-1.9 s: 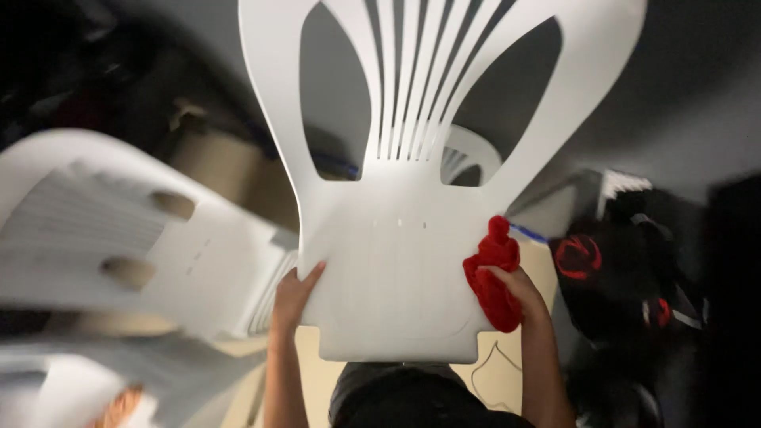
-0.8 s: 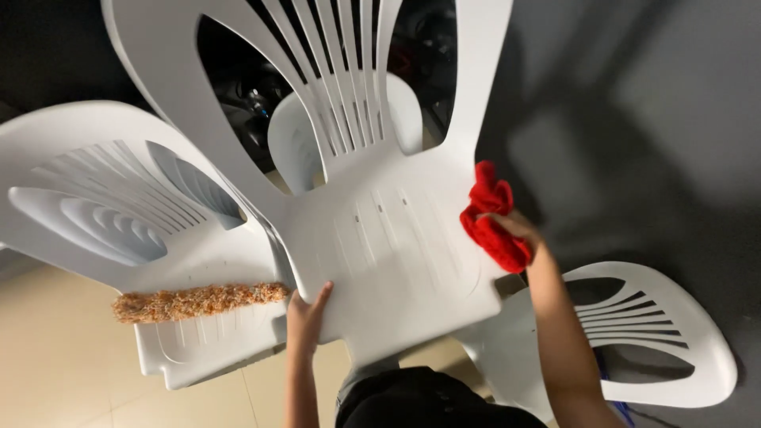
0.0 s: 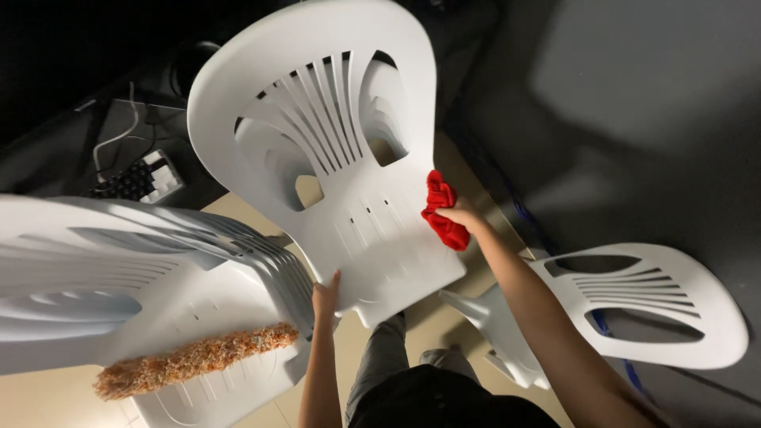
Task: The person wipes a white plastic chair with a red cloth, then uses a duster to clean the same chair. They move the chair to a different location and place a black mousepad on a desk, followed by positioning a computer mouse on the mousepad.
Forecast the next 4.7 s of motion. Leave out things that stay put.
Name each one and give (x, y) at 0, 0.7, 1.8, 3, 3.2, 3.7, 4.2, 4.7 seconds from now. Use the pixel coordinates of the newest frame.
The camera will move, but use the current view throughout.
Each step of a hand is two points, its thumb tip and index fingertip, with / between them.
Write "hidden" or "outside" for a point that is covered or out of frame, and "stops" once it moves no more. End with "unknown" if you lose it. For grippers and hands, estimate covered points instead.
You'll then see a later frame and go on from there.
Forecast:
white plastic chair: (354, 185) (470, 265) stops
red cloth: (444, 212) (491, 264) (631, 406) (551, 317) (571, 289) (546, 295) (561, 316) (518, 334)
left hand: (338, 272)/(326, 285) (473, 260)/(474, 257) outside (523, 295)/(525, 283) (519, 293)/(517, 280) (517, 320)/(529, 302) (520, 323)/(529, 306) (524, 329)/(534, 316)
right hand: (435, 210)/(441, 202) (511, 265)/(503, 251) (639, 416)/(627, 399) (533, 313)/(546, 301) (541, 284)/(555, 272) (530, 296)/(541, 282) (542, 316)/(554, 304) (500, 335)/(511, 322)

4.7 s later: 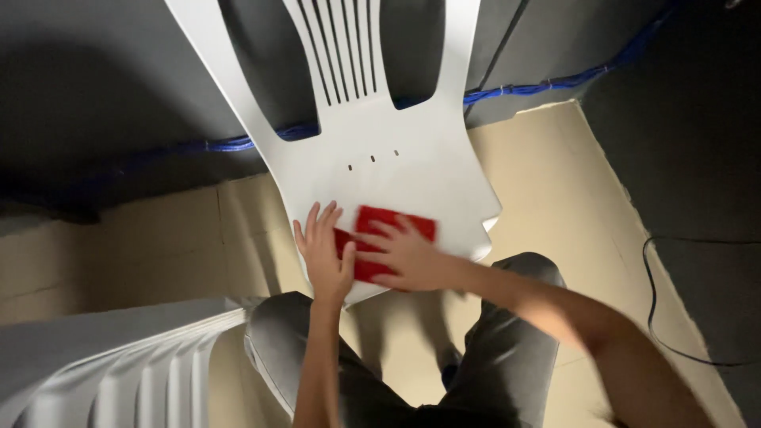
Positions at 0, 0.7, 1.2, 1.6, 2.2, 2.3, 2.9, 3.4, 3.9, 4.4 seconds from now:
red cloth: (384, 244) (444, 210) (271, 117) outside outside outside (184, 29) (289, 48) (312, 15) (333, 11)
left hand: (355, 239)/(337, 208) (375, 237)/(364, 223) (267, 166)/(245, 153) outside outside outside (137, 66)/(136, 18) (281, 99)/(229, 75) (325, 83)/(285, 35) (376, 119)/(353, 66)
right hand: (377, 278)/(358, 247) (420, 243)/(418, 202) (292, 136)/(277, 94) outside outside outside (196, 80)/(165, 25) (313, 56)/(287, 25) (316, 75)/(294, 41) (351, 34)/(321, 23)

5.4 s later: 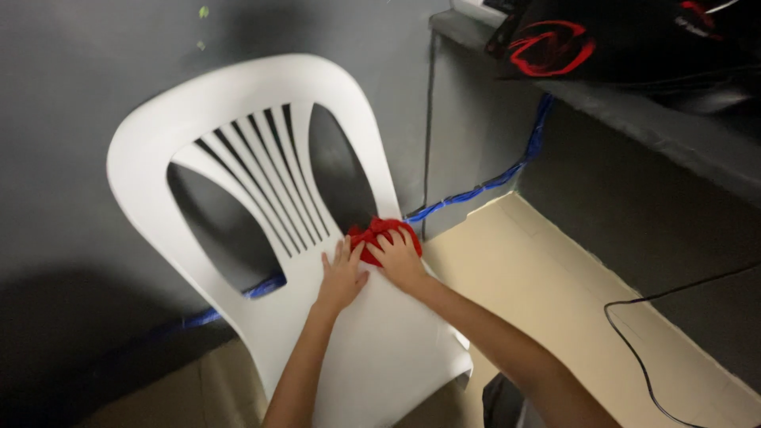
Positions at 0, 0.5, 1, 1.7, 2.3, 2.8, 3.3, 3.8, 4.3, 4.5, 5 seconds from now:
white plastic chair: (319, 264) (319, 264) (319, 264) (323, 260) (316, 239) (39, 29) hidden hidden hidden hidden hidden
red cloth: (384, 241) (338, 256) (384, 318) (422, 260) (451, 253) (456, 59) hidden hidden outside outside outside
left hand: (366, 271)/(360, 240) (329, 373)/(300, 342) (319, 370)/(282, 344) (305, 371)/(257, 363) (264, 409)/(230, 391) unknown
right hand: (376, 263)/(369, 244) (339, 289)/(324, 266) (402, 347)/(383, 321) (424, 277)/(426, 260) (459, 273)/(460, 238) (517, 34)/(477, 22) unknown

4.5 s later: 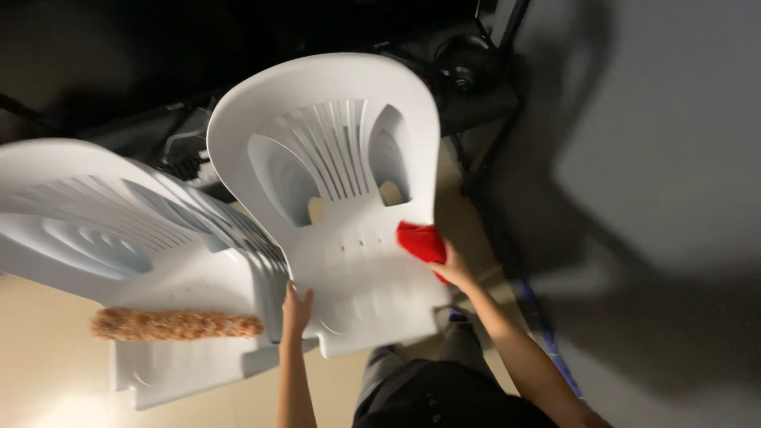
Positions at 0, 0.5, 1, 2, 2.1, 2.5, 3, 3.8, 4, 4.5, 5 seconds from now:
red cloth: (422, 245) (448, 238) (472, 201) (385, 81) (386, 77) (400, 79) (400, 79) hidden hidden hidden hidden
left hand: (310, 289)/(290, 278) (431, 258)/(431, 254) (476, 196)/(466, 191) (408, 114)/(384, 119) (421, 112)/(398, 113) (463, 94)/(433, 83) (434, 242)/(402, 235) outside outside outside outside
right hand: (428, 263)/(438, 235) (458, 250)/(454, 221) (490, 198)/(493, 175) (407, 78)/(407, 41) (407, 86)/(403, 53) (434, 78)/(418, 75) (424, 242)/(395, 234) outside outside outside (39, 427)/(28, 403)

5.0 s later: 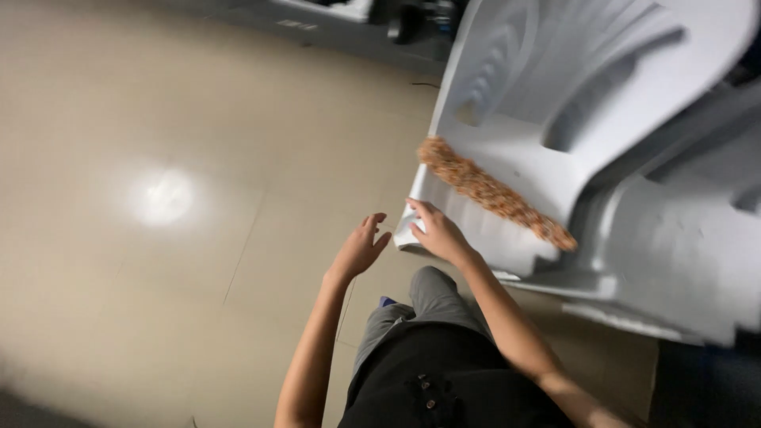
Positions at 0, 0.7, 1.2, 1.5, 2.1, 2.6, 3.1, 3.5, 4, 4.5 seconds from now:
white plastic chair: (696, 196) (696, 196) (696, 196) (696, 196) (696, 196) (696, 196) (696, 196) (696, 196) (656, 177) (659, 181)
stack of white plastic chairs: (684, 208) (684, 208) (684, 208) (684, 208) (684, 208) (684, 208) (684, 208) (684, 208) (647, 181) (650, 184)
tall stack of white plastic chairs: (514, 137) (506, 145) (496, 142) (491, 146) (491, 168) (485, 173) (482, 162) stops
orange fluffy duster: (497, 195) (497, 195) (480, 198) (469, 199) (453, 218) (440, 223) (423, 210) stops
left hand: (390, 235)/(383, 215) (438, 190)/(421, 168) (427, 187)/(410, 170) (421, 184)/(406, 165) (411, 194)/(401, 171) (404, 209)/(394, 186) (569, 251)/(562, 246) (584, 245)/(580, 227) (571, 221)/(551, 197) (574, 220)/(546, 201)
right hand: (411, 225)/(409, 199) (548, 209)/(568, 219) (540, 206)/(560, 218) (532, 211)/(550, 225) (516, 241)/(532, 255) (510, 251)/(521, 263) (580, 272)/(588, 270) (666, 286)/(673, 283) (668, 259)/(689, 263) (675, 258)/(674, 269)

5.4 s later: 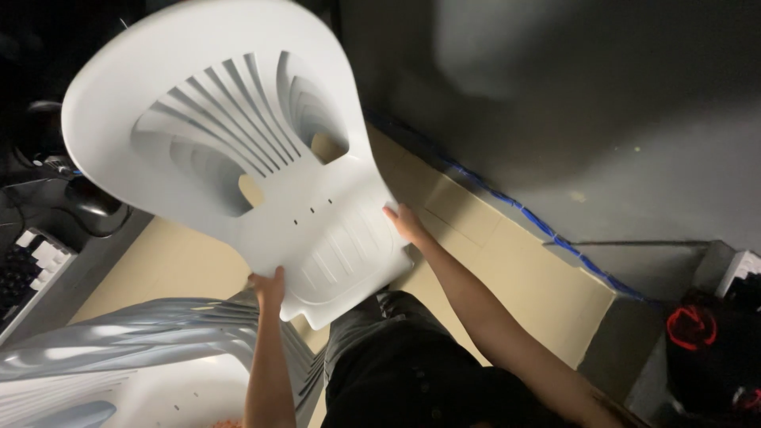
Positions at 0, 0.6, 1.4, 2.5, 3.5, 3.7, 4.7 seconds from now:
white plastic chair: (294, 182) (357, 156) (459, 158) (487, 133) (482, 129) (477, 128) (501, 121)
stack of white plastic chairs: (294, 188) (355, 161) (455, 163) (481, 138) (477, 134) (472, 134) (495, 129)
left hand: (281, 265)/(253, 273) (310, 230)/(280, 226) (373, 200)/(345, 178) (390, 176)/(374, 156) (386, 174)/(373, 154) (383, 172)/(368, 152) (443, 216)/(421, 190)
right hand: (383, 209)/(397, 208) (429, 217)/(438, 226) (487, 249)/(488, 264) (496, 225)/(503, 237) (493, 222)/(501, 232) (493, 220)/(504, 231) (499, 200)/(496, 176)

